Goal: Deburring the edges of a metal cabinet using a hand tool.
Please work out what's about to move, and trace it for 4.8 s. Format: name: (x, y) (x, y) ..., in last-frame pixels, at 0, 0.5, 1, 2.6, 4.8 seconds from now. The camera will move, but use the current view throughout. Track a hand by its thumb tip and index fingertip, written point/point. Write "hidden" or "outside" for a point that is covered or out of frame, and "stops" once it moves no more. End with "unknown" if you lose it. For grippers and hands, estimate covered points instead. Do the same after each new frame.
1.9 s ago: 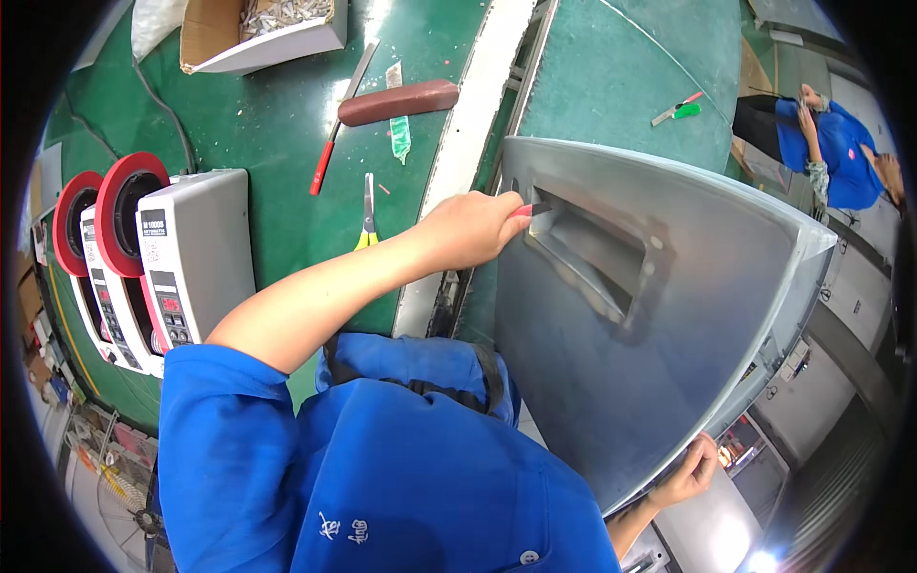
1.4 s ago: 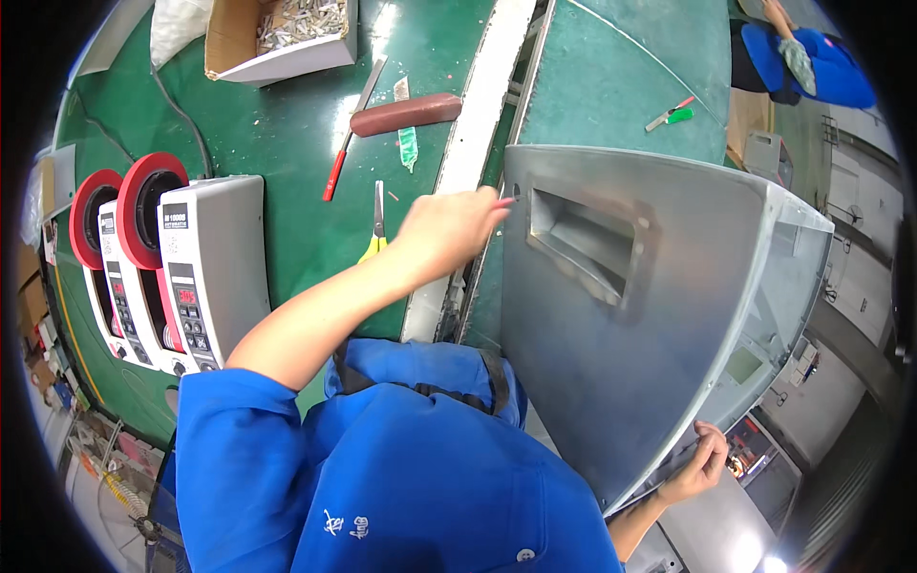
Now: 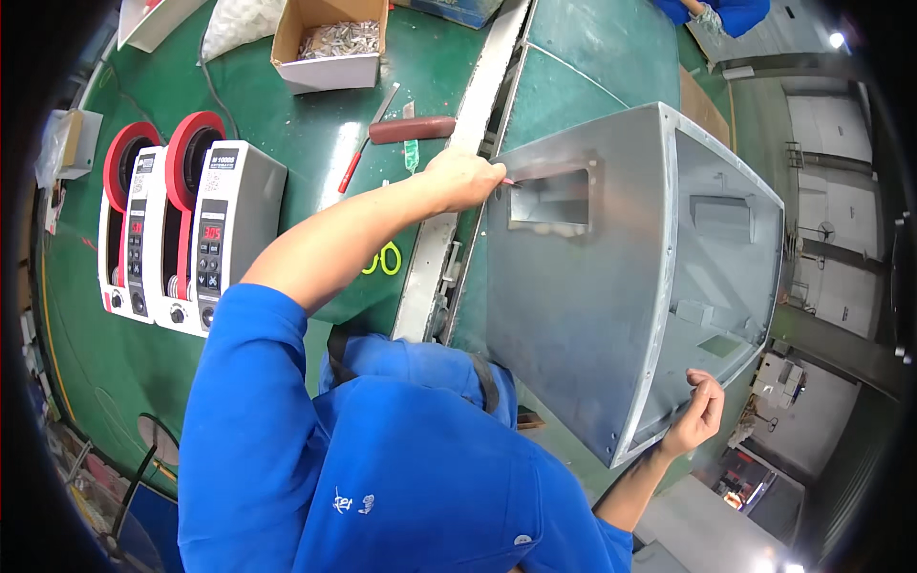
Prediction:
pink utility knife: (507, 180) (497, 181) (441, 214) (361, 175) (361, 175)
left hand: (499, 185)/(485, 179) (498, 188)/(486, 176) (453, 193)/(462, 215) (340, 429)/(349, 415) unknown

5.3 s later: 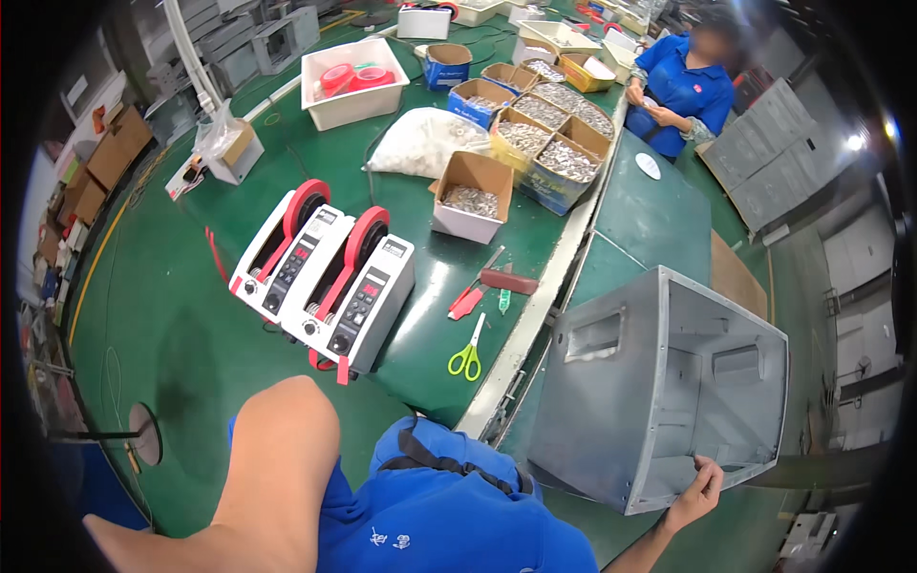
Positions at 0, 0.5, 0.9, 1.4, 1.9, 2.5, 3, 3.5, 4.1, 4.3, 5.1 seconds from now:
grey metal cabinet: (659, 387) (655, 384) (633, 394) (615, 408) (614, 412) (606, 396) stops
right hand: (708, 467)/(701, 464) (713, 461)/(703, 462) (721, 458)/(713, 454) (721, 443)/(707, 448) (728, 428)/(716, 433) (440, 523)/(449, 500) (383, 357)/(383, 356) (396, 342)/(398, 334) (389, 350)/(393, 347) stops

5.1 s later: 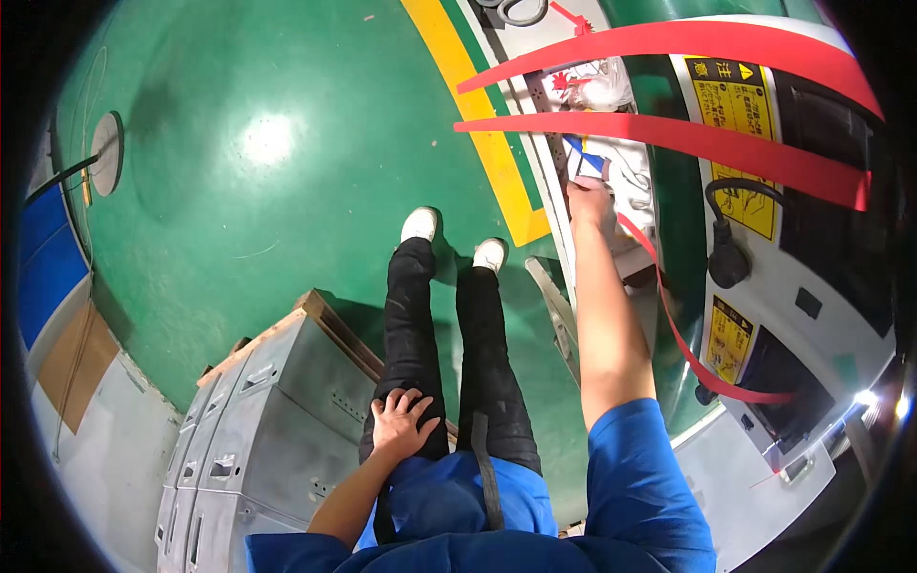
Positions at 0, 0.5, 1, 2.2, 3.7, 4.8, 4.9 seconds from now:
pink utility knife: (782, 332) (782, 332) (782, 332) (782, 332) (782, 332) (768, 289) (769, 290)
bare steel snap-off blade: hidden (586, 196) (529, 303) (595, 543) (579, 536) (715, 467) (718, 464)
left hand: (437, 421)/(429, 399) (436, 418)/(429, 397) (425, 395)/(422, 375) (542, 541)/(557, 522) (536, 546)/(554, 526) (699, 491)/(702, 478) (702, 488)/(704, 476)
right hand: (566, 184)/(572, 180) (576, 228)/(578, 222) (550, 347)/(548, 332) (647, 544)/(641, 529) (638, 532)/(629, 515) (758, 288)/(754, 293) (758, 289)/(752, 294)

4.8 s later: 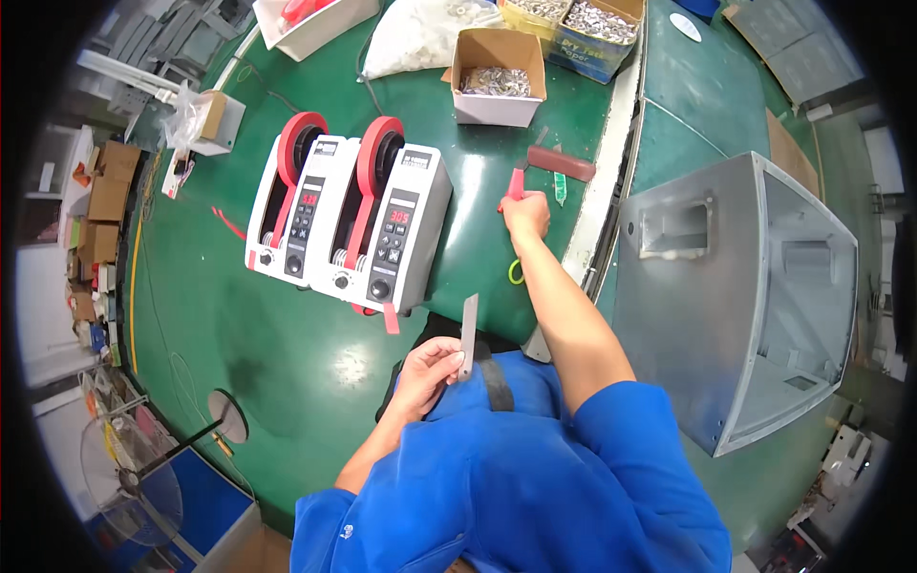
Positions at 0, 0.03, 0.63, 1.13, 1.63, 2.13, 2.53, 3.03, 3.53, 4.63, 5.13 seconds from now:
pink utility knife: (516, 186) (518, 185) (544, 244) (548, 252) (550, 256) (549, 259) (551, 263) (548, 255) (555, 272) (535, 263) (505, 247)
bare steel snap-off blade: (468, 335) (470, 331) (481, 302) (472, 300) (470, 302) (468, 303) (471, 301) (483, 266) (474, 250) stops
left hand: (460, 357)/(463, 348) (459, 354)/(462, 346) (466, 325)/(471, 313) (460, 322)/(464, 312) (459, 323)/(462, 314) (457, 324)/(461, 317) (461, 320)/(464, 313) (479, 281)/(479, 277) (470, 264)/(465, 259) (540, 262)/(534, 245) (513, 247)/(520, 253)
right hand: (506, 197)/(528, 195) (508, 198)/(529, 197) (545, 258)/(530, 236) (563, 245)/(541, 255) (563, 247)/(546, 262) (560, 251)/(542, 264) (562, 258)/(540, 260) (554, 256)/(541, 242) (556, 269)/(548, 262) (539, 276)/(538, 260) (550, 192)/(569, 191)

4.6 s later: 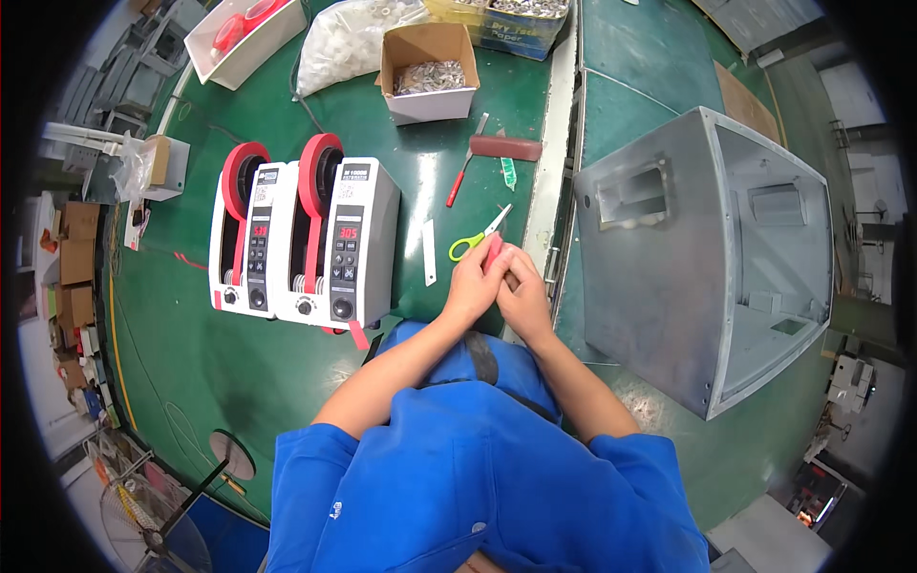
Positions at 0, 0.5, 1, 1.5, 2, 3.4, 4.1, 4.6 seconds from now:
pink utility knife: (493, 254) (461, 242) (456, 238) (474, 204) stops
blade with green wrapped handle: (507, 168) (507, 168) (512, 159) (518, 220) (552, 245) (598, 217) (598, 221) (539, 176)
left hand: (499, 252)/(490, 235) (468, 242)/(478, 246) (463, 239)/(472, 243) (494, 213)/(503, 205) (549, 236)/(553, 247) (592, 229)/(579, 234) (591, 231)/(580, 235) (537, 186)/(528, 194)
right hand: (499, 267)/(495, 250) (500, 179)/(519, 174) (509, 176)/(518, 171) (521, 248)/(513, 241) (544, 290)/(535, 277) (741, 412)/(742, 390) unknown

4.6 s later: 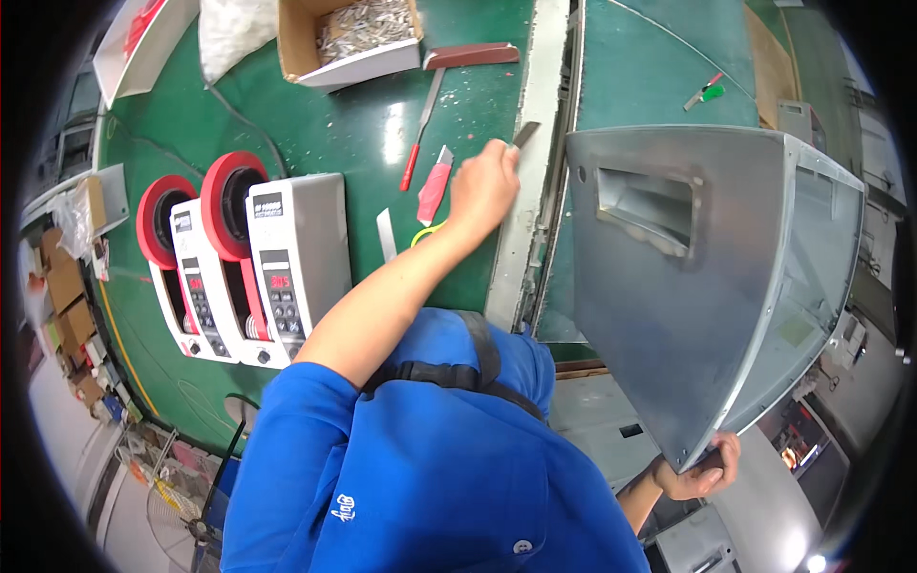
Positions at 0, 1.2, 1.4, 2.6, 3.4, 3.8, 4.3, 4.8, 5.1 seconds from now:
bare steel snap-off blade: (387, 236) (390, 222) (411, 219) (589, 199) (597, 199) (599, 200) (594, 195) stops
blade with green wrapped handle: (517, 143) (479, 153) stops
left hand: (515, 155)/(505, 162) (400, 237)/(390, 229) (477, 219)/(472, 209) (583, 201)/(572, 199) (588, 204)/(574, 197) (590, 207)/(576, 200) (583, 200)/(571, 193) stops

